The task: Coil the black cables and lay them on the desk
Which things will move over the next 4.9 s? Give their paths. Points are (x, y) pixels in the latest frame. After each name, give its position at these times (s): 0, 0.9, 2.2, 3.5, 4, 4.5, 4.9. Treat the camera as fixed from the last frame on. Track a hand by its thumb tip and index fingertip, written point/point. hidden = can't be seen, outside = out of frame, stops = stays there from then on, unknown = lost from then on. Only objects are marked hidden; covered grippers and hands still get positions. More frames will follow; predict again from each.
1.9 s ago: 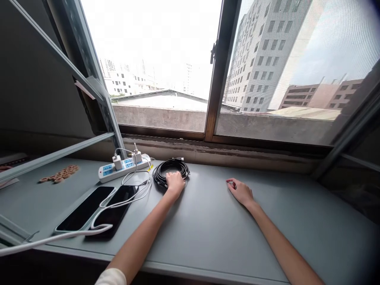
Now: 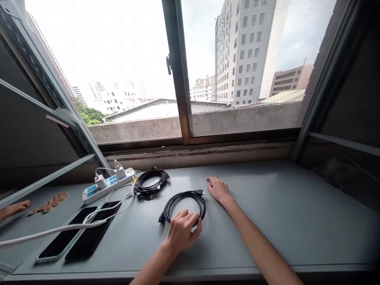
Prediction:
black cable: (184, 207) (185, 212) (188, 203) (173, 165) (176, 152) (156, 149) (175, 163)
left hand: (197, 217)/(196, 224) (197, 218)/(193, 230) (199, 219)/(193, 215) (153, 142)/(160, 149) (158, 142)/(162, 135) (117, 132)/(123, 126) (161, 145)/(150, 135)
right hand: (207, 183)/(208, 180) (194, 195)/(197, 192) (192, 183)/(187, 177) (178, 137)/(179, 114) (187, 134)/(201, 111) (193, 125)/(204, 123) (190, 135)/(188, 130)

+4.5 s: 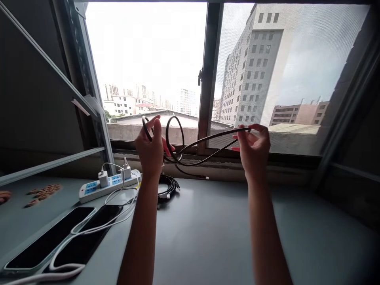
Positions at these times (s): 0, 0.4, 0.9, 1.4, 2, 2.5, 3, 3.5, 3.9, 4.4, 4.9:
black cable: (193, 146) (206, 167) (198, 162) (170, 148) (187, 147) (210, 155) (207, 150) (211, 141) (224, 152) (231, 152) (210, 161)
left hand: (161, 120)/(163, 117) (197, 144)/(179, 134) (203, 136)/(187, 124) (197, 129)/(189, 118) (150, 125)/(152, 126) (147, 119)/(159, 151) (138, 119)/(145, 159) (175, 130)/(173, 167) (238, 157)/(217, 178) (214, 147)/(204, 121) (198, 142)/(193, 154)
right hand: (240, 128)/(246, 129) (230, 138)/(226, 133) (207, 146)/(226, 131) (217, 132)/(209, 139) (290, 132)/(279, 125) (271, 134)/(266, 116) (246, 137)/(232, 133) (229, 131)/(217, 135) (223, 142)/(218, 139) (241, 141)/(234, 139) (219, 148)/(220, 142)

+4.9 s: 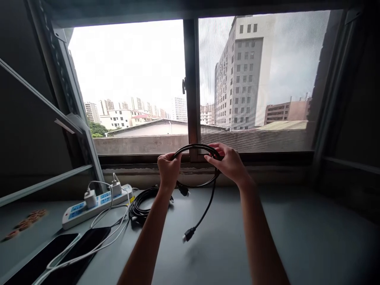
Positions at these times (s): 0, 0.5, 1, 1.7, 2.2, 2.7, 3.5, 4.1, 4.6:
black cable: (196, 170) (208, 180) (213, 182) (206, 155) (199, 161) (199, 166) (198, 172) (191, 180) (209, 186)
left hand: (182, 151)/(178, 165) (201, 171)/(203, 184) (222, 196)/(226, 228) (192, 153)/(193, 156) (181, 152)/(187, 159) (182, 148)/(185, 160) (184, 148)/(189, 150) (184, 147)/(169, 166) (196, 146)/(193, 159)
right hand: (204, 156)/(206, 149) (207, 151)/(220, 163) (198, 162)/(210, 182) (215, 140)/(217, 142) (210, 142)/(210, 135) (211, 142)/(211, 139) (208, 144)/(211, 146) (200, 152)/(196, 147) (203, 158)/(198, 145)

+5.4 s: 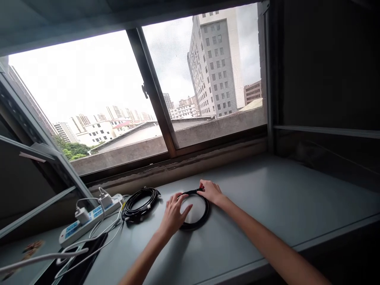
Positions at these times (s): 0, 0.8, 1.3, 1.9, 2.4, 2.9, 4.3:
black cable: (192, 209) (184, 190) stops
left hand: (190, 207)/(189, 199) (193, 197)/(195, 193) (207, 242)/(210, 239) (210, 247)/(211, 244) (210, 247)/(211, 245) (212, 248)/(211, 245) (155, 202)/(154, 201)
right hand: (197, 190)/(200, 189) (204, 191)/(206, 190) (203, 198)/(205, 198) (200, 204)/(205, 207) (201, 206)/(205, 208) (207, 206)/(206, 211) (206, 207)/(207, 214)

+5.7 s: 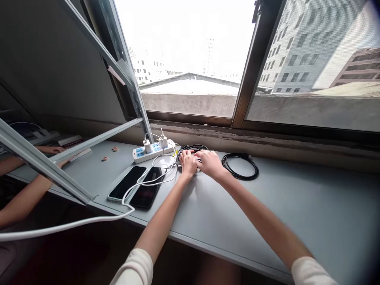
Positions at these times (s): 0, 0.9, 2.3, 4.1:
coiled black cable bundle: (192, 158) (197, 157) (201, 153) (207, 164)
left hand: (193, 157)/(193, 153) (176, 148)/(178, 146) (190, 150)/(188, 148) (220, 164)/(213, 172)
right hand: (197, 159)/(195, 159) (186, 164)/(188, 161) (206, 147)/(206, 149) unknown

